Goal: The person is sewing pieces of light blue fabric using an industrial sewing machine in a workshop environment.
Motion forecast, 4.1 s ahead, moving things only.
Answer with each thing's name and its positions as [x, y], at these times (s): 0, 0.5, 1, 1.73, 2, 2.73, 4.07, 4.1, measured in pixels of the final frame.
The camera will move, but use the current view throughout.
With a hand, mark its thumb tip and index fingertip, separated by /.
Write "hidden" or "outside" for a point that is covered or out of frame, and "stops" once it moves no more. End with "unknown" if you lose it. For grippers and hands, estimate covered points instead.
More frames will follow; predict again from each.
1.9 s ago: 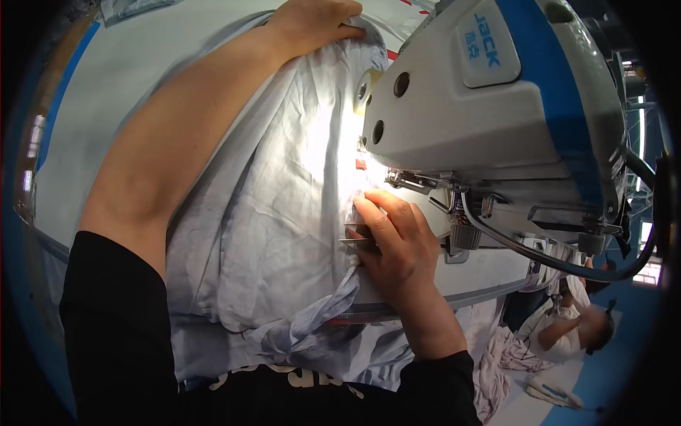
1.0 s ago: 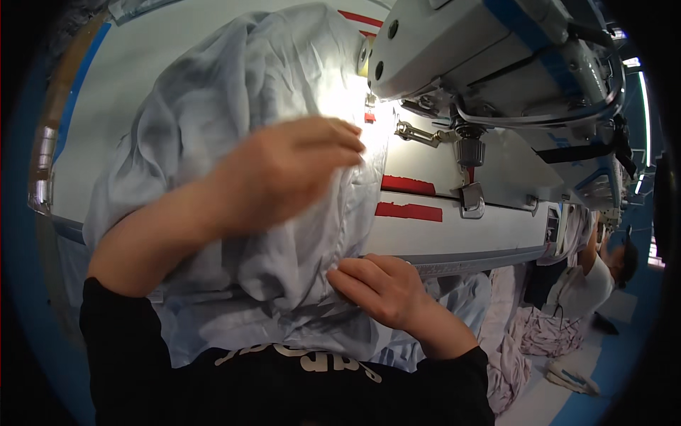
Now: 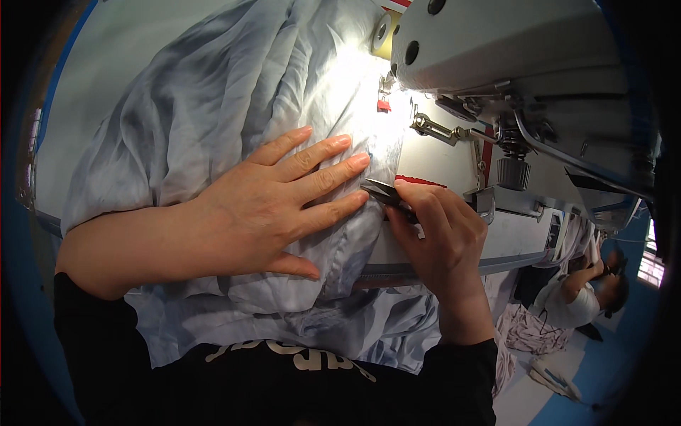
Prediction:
black thread snips: [390, 196] [387, 197] [389, 194] [386, 195] [385, 195] [381, 193] [366, 248] [367, 248]
right hand: [398, 210]/[401, 189] [397, 210]/[400, 194] [403, 208]/[400, 188] [400, 207]/[399, 188] [398, 206]/[397, 187] [397, 209]/[390, 185] [378, 259]/[380, 240] [378, 260]/[380, 240]

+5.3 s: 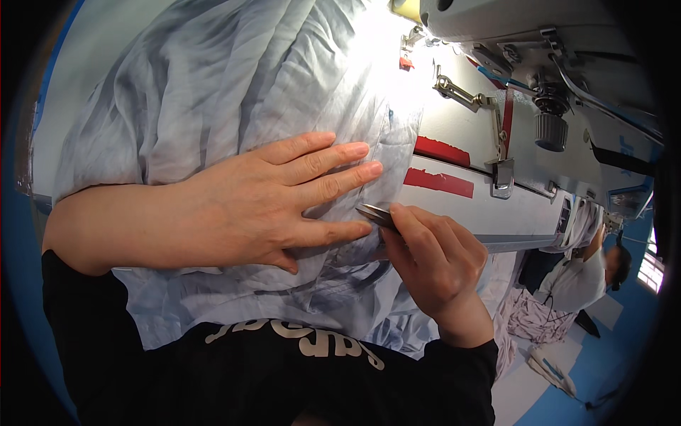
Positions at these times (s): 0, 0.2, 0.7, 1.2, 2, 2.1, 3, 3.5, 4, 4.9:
light blue fabric: [261, 133] [261, 133] [261, 133] [261, 133] [277, 153] [273, 148] [250, 152] [268, 163] [266, 144] [255, 140]
black thread snips: [382, 217] [384, 214] [382, 215] [379, 216] [388, 199] [398, 174] [356, 295] [371, 314] [362, 319] [383, 200]
right hand: [394, 231]/[399, 208] [396, 230]/[402, 207] [394, 230]/[399, 207] [389, 223]/[393, 201] [395, 192]/[387, 154] [403, 171]/[394, 128] [320, 301]/[323, 287] [344, 315]/[344, 309] [335, 317]/[351, 318] [400, 212]/[401, 189]

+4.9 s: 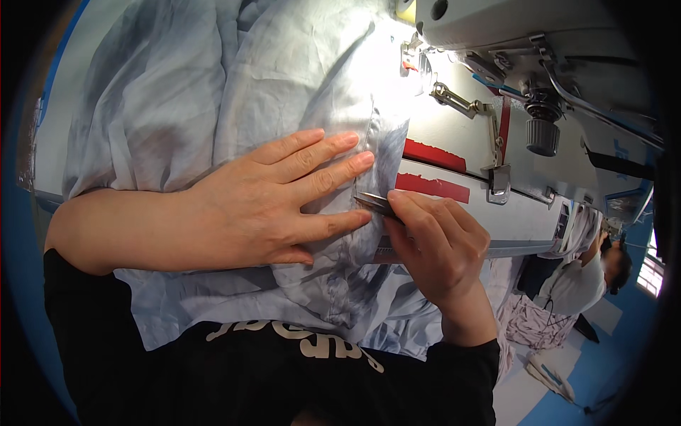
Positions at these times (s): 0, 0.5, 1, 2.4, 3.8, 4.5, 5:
light blue fabric: [255, 144] [256, 141] [256, 141] [254, 153] [257, 150] [257, 151] [257, 176]
black thread snips: [380, 204] [377, 202] [380, 197] [382, 232] [385, 203] [385, 202] [394, 228]
left hand: [299, 263]/[367, 219] [295, 264]/[367, 221] [298, 264]/[367, 223] [322, 215]/[372, 160] [296, 245]/[360, 215] [297, 246]/[357, 214] [305, 173]/[363, 146]
right hand: [397, 217]/[398, 194] [393, 213]/[392, 192] [396, 212]/[396, 190] [382, 239]/[385, 210] [402, 214]/[400, 192] [394, 216]/[389, 194] [388, 227]/[397, 189]

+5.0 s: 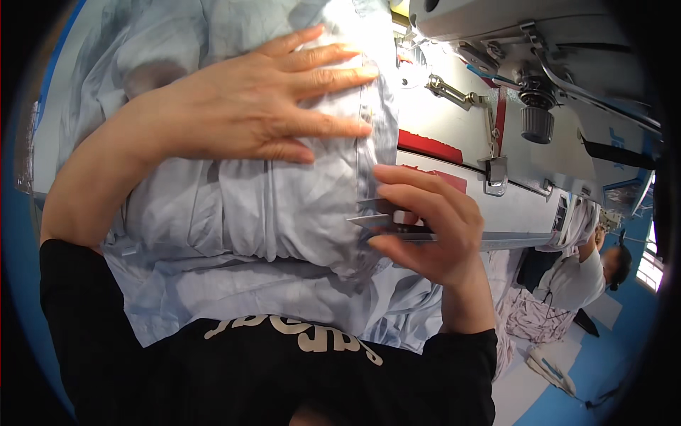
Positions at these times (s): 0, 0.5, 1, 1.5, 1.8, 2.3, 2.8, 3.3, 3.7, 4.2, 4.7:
light blue fabric: [255, 170] [259, 140] [263, 138] stops
black thread snips: [392, 220] [411, 226] [396, 180] [393, 181] [392, 180] [392, 205] [396, 199] stops
left hand: [303, 167]/[360, 139] [306, 225]/[374, 180] [306, 219]/[371, 191] [307, 221]/[369, 192] [305, 218]/[370, 192] [301, 200]/[358, 188] [301, 205]/[367, 203] stops
right hand: [386, 219]/[394, 181] [400, 235]/[408, 198] [412, 192]/[409, 161] [410, 192]/[404, 162] [407, 194]/[397, 167] [401, 211]/[397, 179] [413, 209]/[411, 180] stops

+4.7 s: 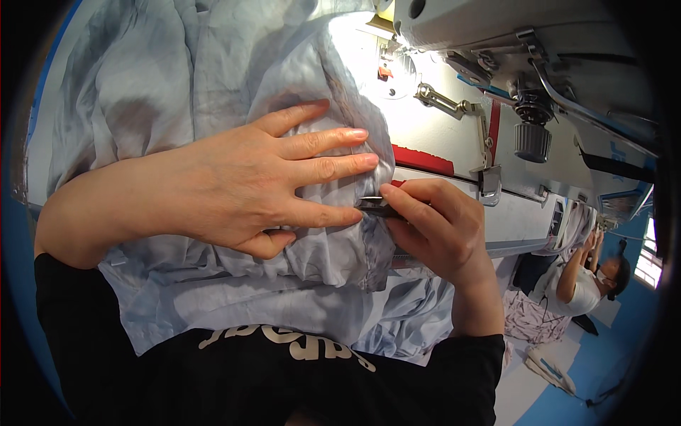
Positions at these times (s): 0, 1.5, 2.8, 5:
light blue fabric: [250, 154] [243, 224] [298, 300] [162, 294]
black thread snips: [383, 207] [522, 207] [522, 207] hidden
long thin metal needle: hidden [378, 251] hidden [234, 313]
right hand: [395, 218]/[387, 193] [385, 267]/[393, 255] [385, 333]/[384, 333] [271, 325]/[240, 320]

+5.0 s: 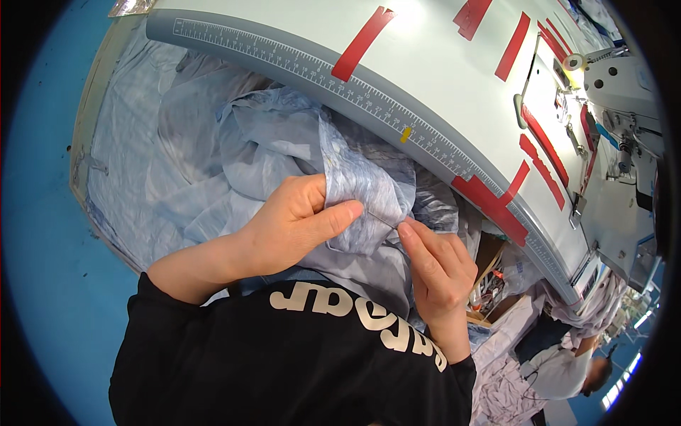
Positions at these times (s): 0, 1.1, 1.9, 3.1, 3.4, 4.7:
light blue fabric: [309, 165] [308, 165] [307, 165] [332, 182] [327, 183] [320, 180]
long thin metal needle: [383, 220] [383, 221] [383, 221] [536, 262] hidden [444, 236]
left hand: [355, 210]/[380, 205] [358, 210]/[377, 207] [356, 211]/[378, 205] [344, 195]/[351, 195] [355, 219]/[354, 218] [312, 183]/[320, 191]
right hand: [407, 250]/[401, 224] [410, 251]/[401, 224] [413, 251]/[401, 223] [492, 276]/[491, 268] [357, 249]/[381, 224] [459, 238]/[456, 228]

